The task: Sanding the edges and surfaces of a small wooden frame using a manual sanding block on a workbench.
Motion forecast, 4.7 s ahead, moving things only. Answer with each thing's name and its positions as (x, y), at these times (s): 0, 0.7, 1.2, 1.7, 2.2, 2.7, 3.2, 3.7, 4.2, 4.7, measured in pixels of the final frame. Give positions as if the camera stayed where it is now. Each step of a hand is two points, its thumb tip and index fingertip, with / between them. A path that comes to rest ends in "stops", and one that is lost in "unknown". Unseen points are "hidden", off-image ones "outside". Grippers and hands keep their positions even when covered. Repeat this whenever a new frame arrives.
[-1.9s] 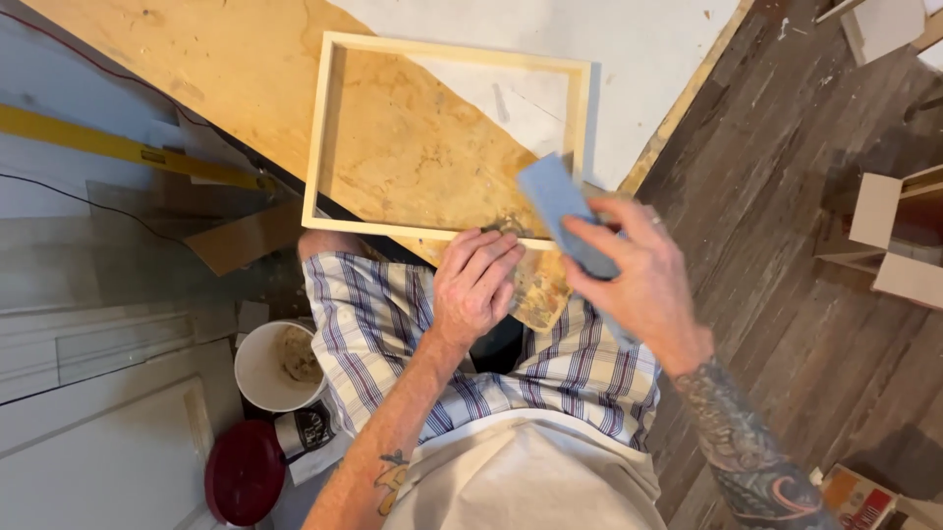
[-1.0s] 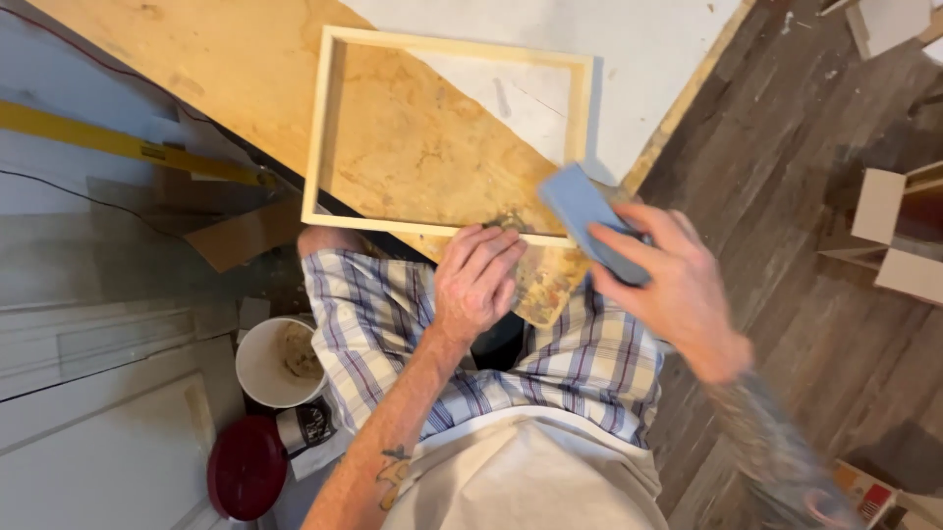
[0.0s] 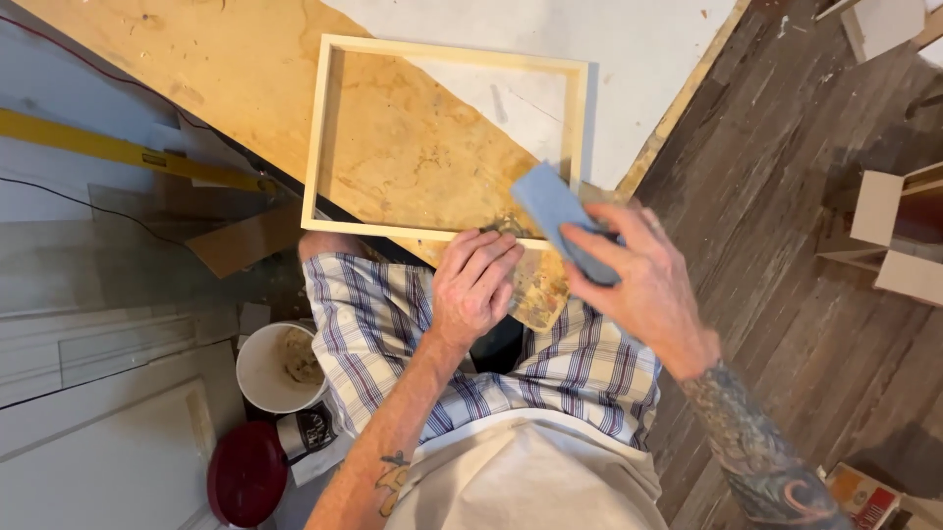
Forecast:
blue sanding block: (584, 250) (592, 243) (584, 242) (604, 269) (585, 277) (693, 330) (647, 289) (575, 251) (583, 270) (574, 243)
left hand: (504, 265)/(521, 249) (505, 266)/(522, 249) (506, 265)/(523, 247) (505, 267)/(522, 247) (500, 260)/(510, 245) (548, 277)/(568, 237) (531, 277)/(538, 251) (515, 275)/(514, 250) stops
right hand: (569, 261)/(567, 231) (577, 255)/(573, 226) (568, 254)/(566, 226) (589, 271)/(583, 242) (573, 284)/(568, 255) (680, 331)/(688, 300) (627, 290)/(635, 259) (552, 259)/(555, 230) (562, 271)/(567, 241) (552, 252)/(557, 224)

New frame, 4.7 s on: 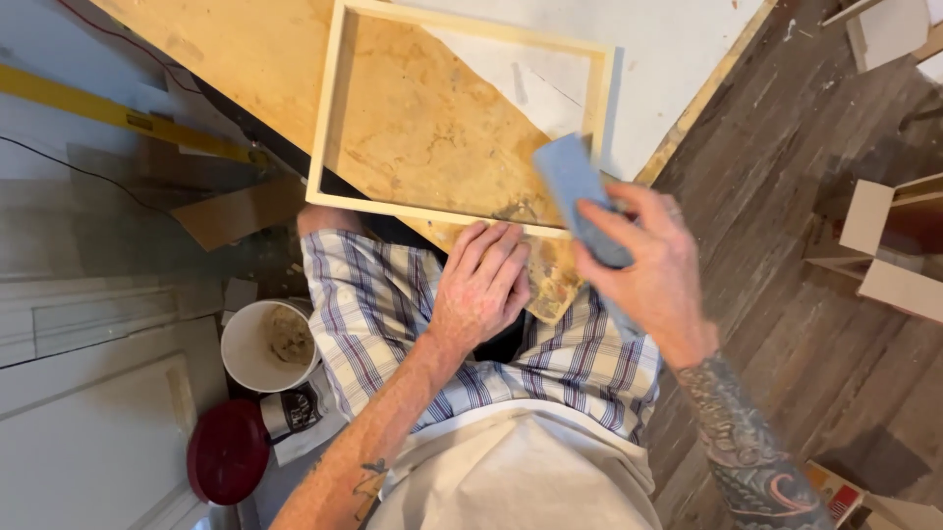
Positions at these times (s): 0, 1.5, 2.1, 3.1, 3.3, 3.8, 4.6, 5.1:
blue sanding block: (595, 233) (611, 272) (594, 254) (592, 241) (620, 261) (590, 254) (593, 271) (624, 231)
right hand: (571, 241)/(580, 212) (596, 278)/(595, 248) (578, 265)/(578, 233) (570, 252)/(573, 222) (590, 262)/(598, 233) (569, 262)/(577, 234) (575, 277)/(578, 248) (593, 247)/(599, 217)

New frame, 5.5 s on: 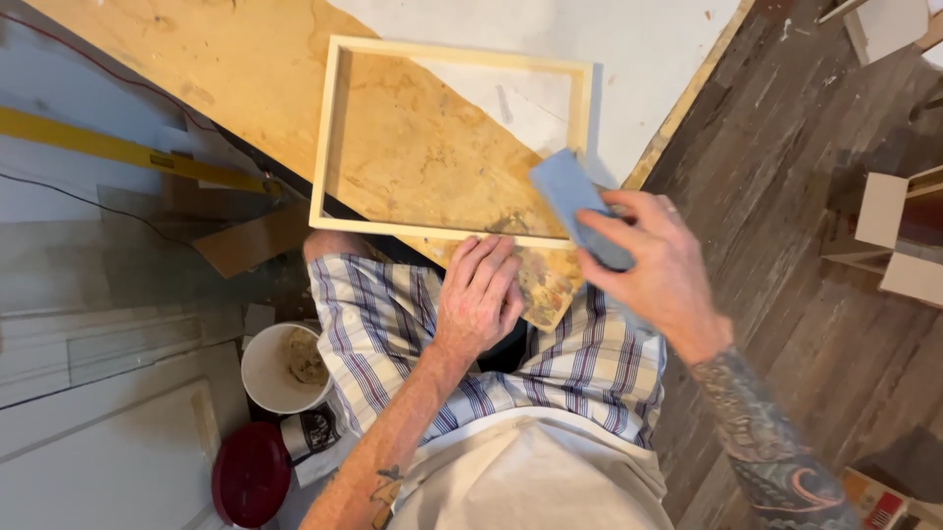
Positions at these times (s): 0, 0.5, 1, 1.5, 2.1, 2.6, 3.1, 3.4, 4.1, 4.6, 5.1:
light wooden frame: (451, 141) (451, 144) (449, 138) (457, 144) (470, 135) (452, 134) (444, 140) (445, 141) (446, 138) stops
blue sanding block: (600, 238) (588, 274) (617, 251) (693, 380) (658, 305) (599, 229) (584, 266) (573, 268) (570, 273) (604, 237) (572, 260)
left hand: (515, 276)/(521, 255) (514, 279)/(521, 256) (515, 276)/(521, 253) (547, 277)/(562, 239) (535, 265)/(539, 244) (513, 267)/(528, 242) (513, 275)/(521, 250) stops
right hand: (576, 253)/(579, 224) (574, 282)/(571, 254) (592, 269)/(593, 240) (682, 383)/(681, 355) (638, 319)/(653, 284) (576, 252)/(585, 214) (569, 273)/(575, 236) (562, 279)/(564, 239) (555, 280)/(557, 250) (576, 252)/(583, 224) (556, 267)/(557, 241)

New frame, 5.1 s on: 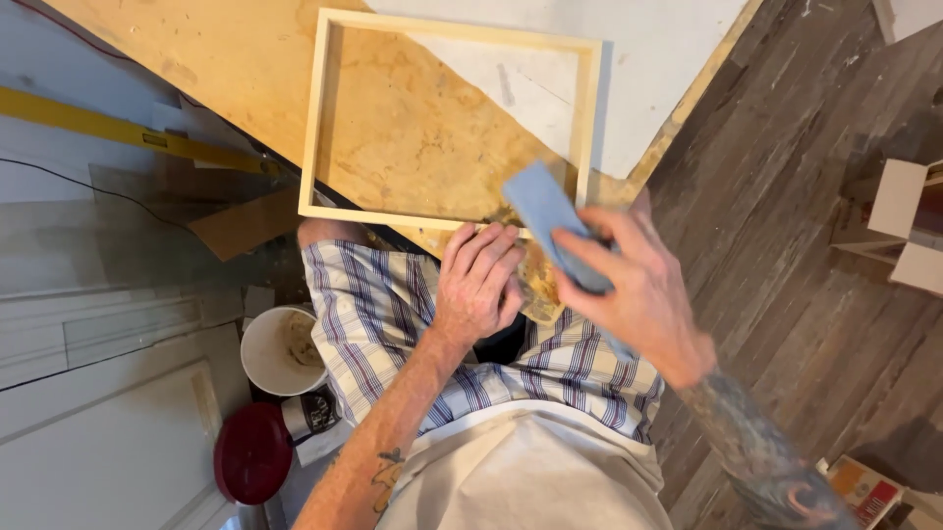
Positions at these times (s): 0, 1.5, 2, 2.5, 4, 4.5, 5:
light wooden frame: (449, 124) (449, 124) (450, 131) (457, 157) (463, 120) (459, 118) (451, 121)
blue sanding block: (575, 256) (591, 244) (651, 315) (758, 359) (703, 344) (601, 271) (602, 270)
left hand: (515, 275)/(526, 249) (517, 272)/(525, 246) (518, 263)/(518, 249) (595, 385)/(631, 353) (539, 257)/(569, 236) (521, 267)/(529, 235) (516, 270)/(527, 237)
right hand: (558, 263)/(560, 236) (571, 256)/(574, 228) (637, 322)/(633, 283) (745, 354)/(760, 322) (693, 339)/(701, 305) (586, 274)/(588, 245) (578, 268)/(582, 240)

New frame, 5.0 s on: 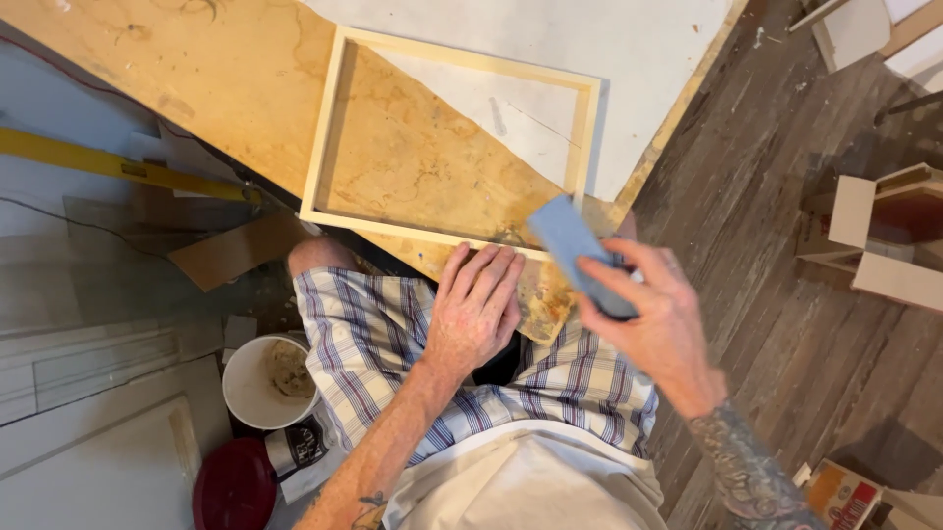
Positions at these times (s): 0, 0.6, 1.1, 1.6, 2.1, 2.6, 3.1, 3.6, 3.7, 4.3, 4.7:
blue sanding block: (598, 286) (577, 289) (599, 253) (569, 286) (610, 274) (576, 260) (575, 289) (615, 276) (592, 266) (609, 266) (612, 272)
right hand: (574, 284)/(578, 257) (561, 294)/(562, 265) (576, 269)/(583, 240) (554, 289)/(555, 262) (583, 282)/(587, 251) (551, 274)/(556, 241) (555, 295)/(558, 266) (583, 282)/(590, 253) (566, 270)/(575, 241) (584, 270)/(596, 243) (579, 276)/(588, 249)

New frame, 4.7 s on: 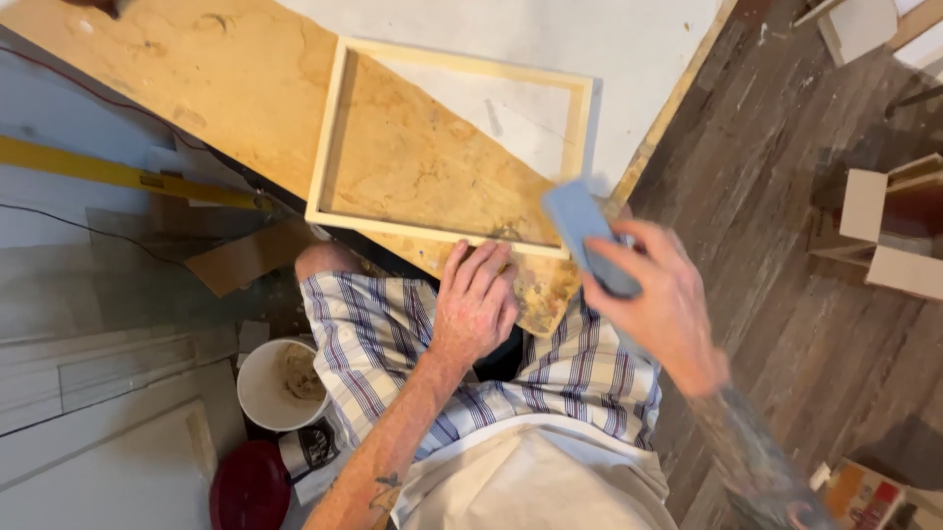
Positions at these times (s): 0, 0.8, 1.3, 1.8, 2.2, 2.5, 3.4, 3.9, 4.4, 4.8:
light wooden frame: (449, 147) (449, 148) (448, 151) (451, 146) (453, 146) (457, 148) (516, 167) (421, 203) (318, 447) (321, 434)
blue sanding block: (606, 268) (600, 260) (595, 298) (610, 263) (692, 339) (709, 376) (688, 282) (592, 166) (591, 168) (599, 196)
left hand: (509, 289)/(516, 267) (509, 286)/(516, 266) (506, 289)/(516, 269) (508, 286)/(515, 258) (529, 290)/(530, 265) (582, 322)/(586, 281) (610, 409)/(618, 375) (472, 522)/(494, 476) outside outside/(471, 526)
right hand: (574, 273)/(582, 246) (573, 267)/(581, 240) (577, 301)/(577, 273) (582, 279)/(585, 252) (677, 340)/(682, 304) (706, 368)/(706, 333) (683, 268)/(687, 236) (575, 161)/(584, 130) (565, 174)/(587, 124) (588, 177)/(592, 116)

